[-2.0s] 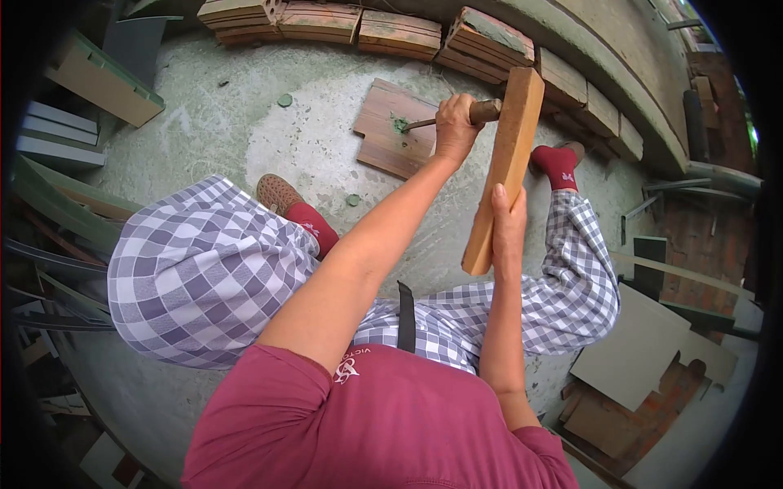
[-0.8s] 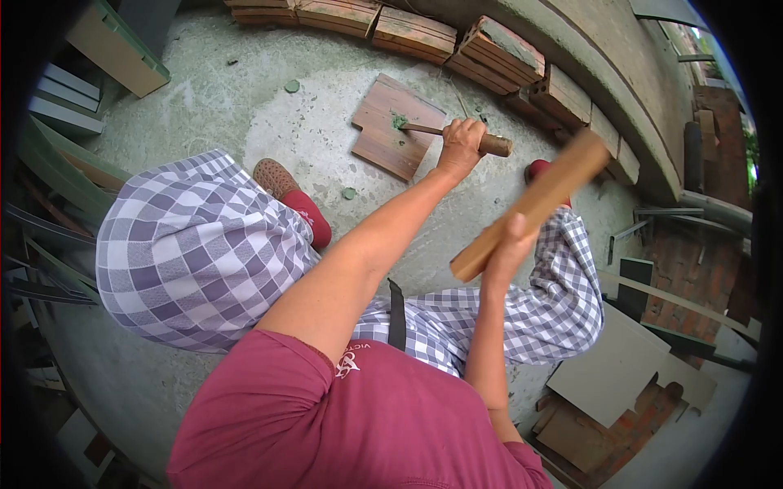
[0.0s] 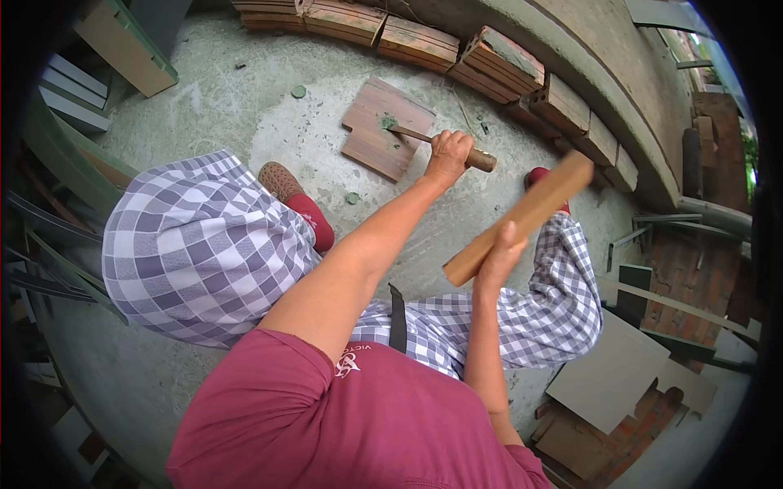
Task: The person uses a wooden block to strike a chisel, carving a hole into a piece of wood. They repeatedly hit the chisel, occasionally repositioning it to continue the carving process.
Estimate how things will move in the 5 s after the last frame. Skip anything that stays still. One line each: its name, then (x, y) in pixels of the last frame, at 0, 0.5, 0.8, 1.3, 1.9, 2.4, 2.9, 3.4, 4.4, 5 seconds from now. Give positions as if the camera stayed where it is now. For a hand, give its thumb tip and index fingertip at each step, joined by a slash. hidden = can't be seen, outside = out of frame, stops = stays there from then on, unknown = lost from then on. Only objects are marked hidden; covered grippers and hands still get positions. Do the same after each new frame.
wooden-handled chisel: (444, 144) (432, 155) (426, 109) (437, 127) (431, 116) (432, 120) (431, 121) (432, 123) (423, 127) (417, 127)
long wooden striking block: (521, 219) (503, 228) (501, 227) (500, 229) (537, 196) (517, 157) (538, 163) (492, 161) (499, 177) (522, 163)
left hand: (466, 155)/(469, 149) (448, 173)/(457, 164) (451, 119)/(457, 104) (458, 137)/(460, 119) (456, 118)/(447, 100) (456, 124)/(448, 107) (455, 125)/(448, 108) (458, 129)/(449, 113) (447, 137)/(439, 122) (443, 133)/(436, 120)
right hand: (510, 226)/(514, 226) (508, 229)/(494, 234) (508, 227)/(492, 233) (508, 229)/(492, 235) (528, 210)/(523, 207) (492, 187)/(518, 173) (494, 191)/(532, 181) (468, 192)/(502, 179) (477, 204)/(498, 191) (481, 189)/(506, 179)

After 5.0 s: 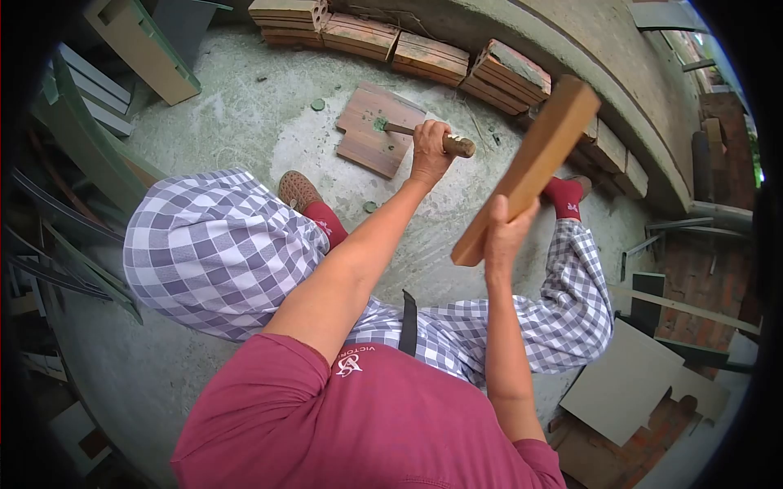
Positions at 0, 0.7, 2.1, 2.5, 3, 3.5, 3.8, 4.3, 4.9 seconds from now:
wooden-handled chisel: (429, 137) (407, 110) (350, 99) (362, 93) (364, 96) (372, 93) (362, 95) hidden hidden
long wooden striking block: (530, 170) (492, 204) (496, 205) (511, 127) (414, 57) (408, 40) (397, 81) (389, 81) (391, 59)
left hand: (455, 143)/(447, 129) (434, 105)/(415, 94) (355, 77)/(332, 82) (375, 76)/(347, 73) (377, 81)/(352, 75) (389, 79)/(362, 71) (379, 81)/(365, 71) (378, 76)/(375, 69) (381, 75)/(373, 70)
right hand: (490, 196)/(515, 186) (482, 218)/(491, 213) (486, 216)/(493, 214) (494, 160)/(522, 135) (396, 79)/(426, 47) (396, 64)/(422, 34) (382, 101)/(411, 69) (381, 106)/(407, 73) (377, 90)/(407, 58)

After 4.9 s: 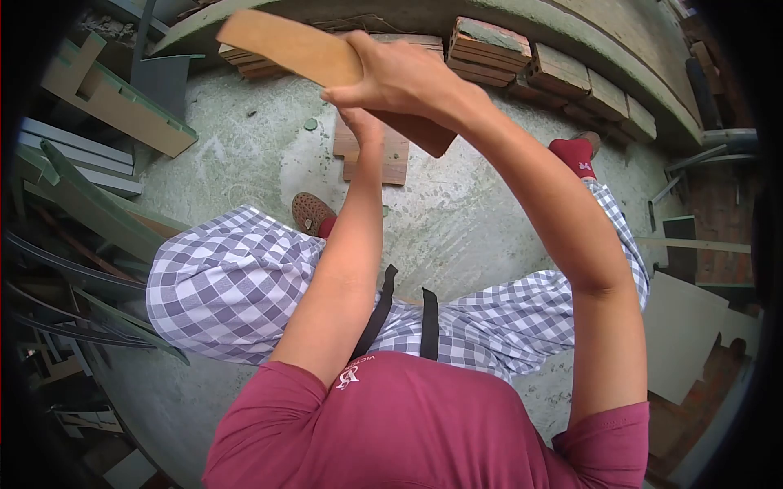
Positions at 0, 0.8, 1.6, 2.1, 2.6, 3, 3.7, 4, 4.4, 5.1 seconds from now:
wooden-handled chisel: hidden (354, 99) (359, 94) (363, 91) (423, 108) (412, 103) (300, 98) (305, 97) (378, 85) (440, 125)
long wooden striking block: (340, 68) (367, 86) (356, 54) (463, 122) (538, 185) (536, 184) (529, 190) (524, 189) (522, 189) (532, 193)
notched wood-grain board with hole: (376, 148) (376, 148) (376, 148) (376, 148) (376, 148) (376, 148) (376, 148) (376, 148) (423, 158) (438, 169)
left hand: (353, 81)/(346, 78) (368, 80)/(355, 70) (370, 81)/(356, 75) (379, 84)/(360, 80) (440, 107)/(436, 94) (430, 97)/(418, 84) (303, 71)/(284, 83) (309, 72)/(287, 83) (392, 65)/(382, 71) (464, 116)/(443, 113)
right hand: (333, 104)/(359, 61) (358, 108)/(385, 77) (343, 86)/(377, 36) (461, 150)/(476, 124) (535, 208)/(537, 198) (534, 203)/(535, 197) (526, 208)/(530, 200) (521, 207)/(527, 200) (517, 207)/(524, 199) (529, 208)/(533, 200)

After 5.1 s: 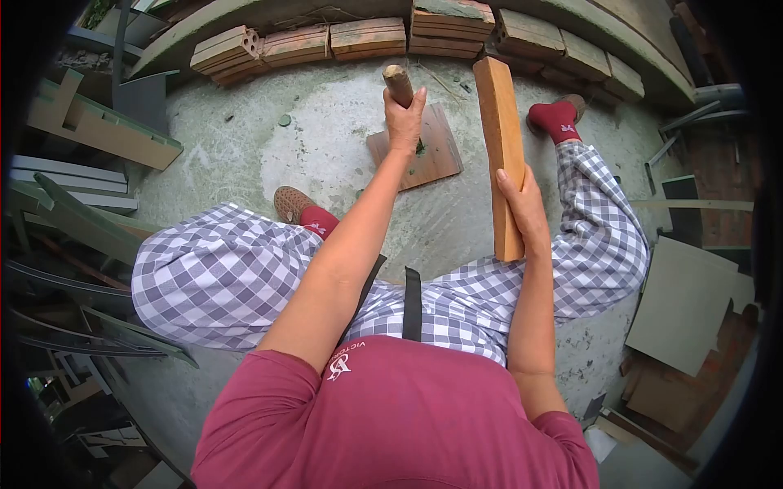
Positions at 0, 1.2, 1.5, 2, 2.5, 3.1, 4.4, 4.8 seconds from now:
wooden-handled chisel: (404, 101) (398, 108) (402, 109) (425, 119) (445, 130) stops
long wooden striking block: (504, 156) (485, 157) (488, 158) (489, 155) (507, 140) (521, 148) (569, 127) (557, 124)
left hand: (426, 89)/(406, 90) (411, 96)/(390, 95) (417, 100)/(394, 98) (441, 110)/(419, 102) (462, 132)/(447, 112) (459, 129)/(447, 109) (462, 129)/(448, 110) (464, 134)/(450, 114)
right hand: (501, 171)/(508, 164) (480, 177)/(496, 164) (483, 179)/(497, 165) (481, 180)/(496, 166) (494, 174)/(514, 157) (510, 180)/(526, 167) (522, 172)/(556, 144) (520, 167)/(556, 143)

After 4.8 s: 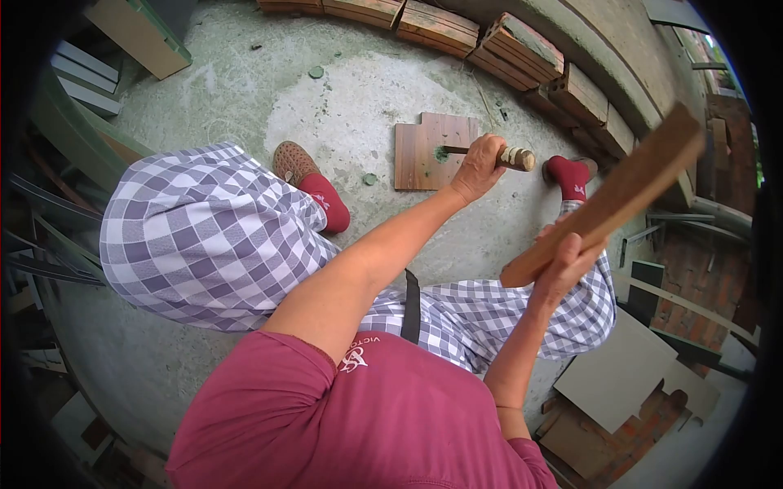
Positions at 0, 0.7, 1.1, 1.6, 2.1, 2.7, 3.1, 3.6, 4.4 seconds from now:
wooden-handled chisel: (488, 154) (495, 156) (494, 151) (493, 150) (488, 158) (435, 93) (432, 104) (432, 101) hidden
long wooden striking block: (606, 207) (627, 224) (591, 208) (583, 201) (542, 205) (550, 215) (545, 216) (538, 202) (479, 133)
left hand: (503, 165)/(503, 143) (508, 165)/(511, 149) (508, 158)/(510, 142) (509, 156)/(511, 141) (500, 167)/(505, 153) (455, 87)/(442, 80) (447, 93)/(432, 85) (449, 95)/(433, 86) (449, 108)/(430, 96)
right hand: (568, 231)/(592, 216) (592, 232)/(602, 220) (585, 226)/(578, 216) (576, 217)/(568, 211) (543, 211)/(533, 216) (554, 222)/(537, 222) (551, 222)/(534, 224) (536, 214)/(528, 216) (482, 158)/(510, 136)

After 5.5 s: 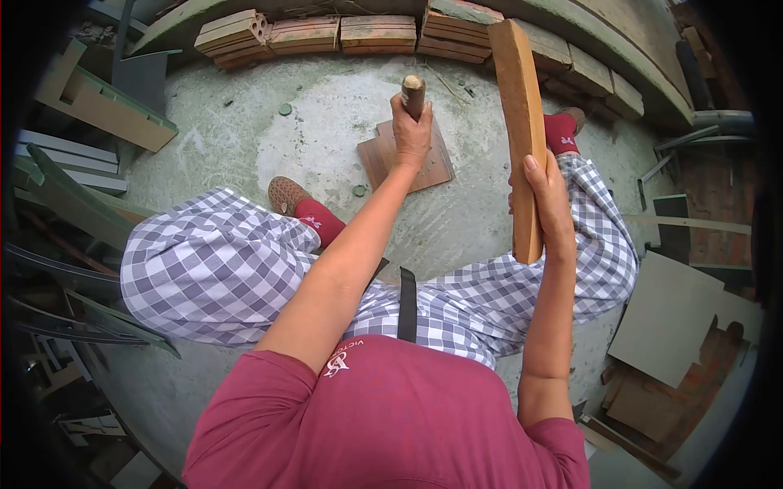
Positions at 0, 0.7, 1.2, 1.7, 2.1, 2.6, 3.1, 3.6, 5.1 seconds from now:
wooden-handled chisel: (412, 111) (454, 146) (451, 141) (458, 139) (455, 141) (452, 142) (452, 145) (451, 145) (444, 141)
long wooden striking block: (525, 138) (511, 179) (501, 183) (540, 182) (531, 179) (537, 172) (534, 158) (512, 167) (501, 177)
left hand: (430, 105)/(406, 96) (464, 150)/(463, 132) (462, 145)/(459, 127) (472, 142)/(470, 125) (468, 145)/(465, 129) (467, 146)/(461, 129) (468, 149)/(464, 133) (468, 148)/(463, 132) (460, 148)/(459, 131)
right hand: (525, 158)/(527, 152) (504, 193)/(524, 184) (504, 193)/(493, 201) (543, 192)/(532, 194) (531, 190)/(521, 194) (539, 183)/(528, 184) (506, 189)/(517, 176) (498, 190)/(509, 188) (497, 193)/(497, 196)

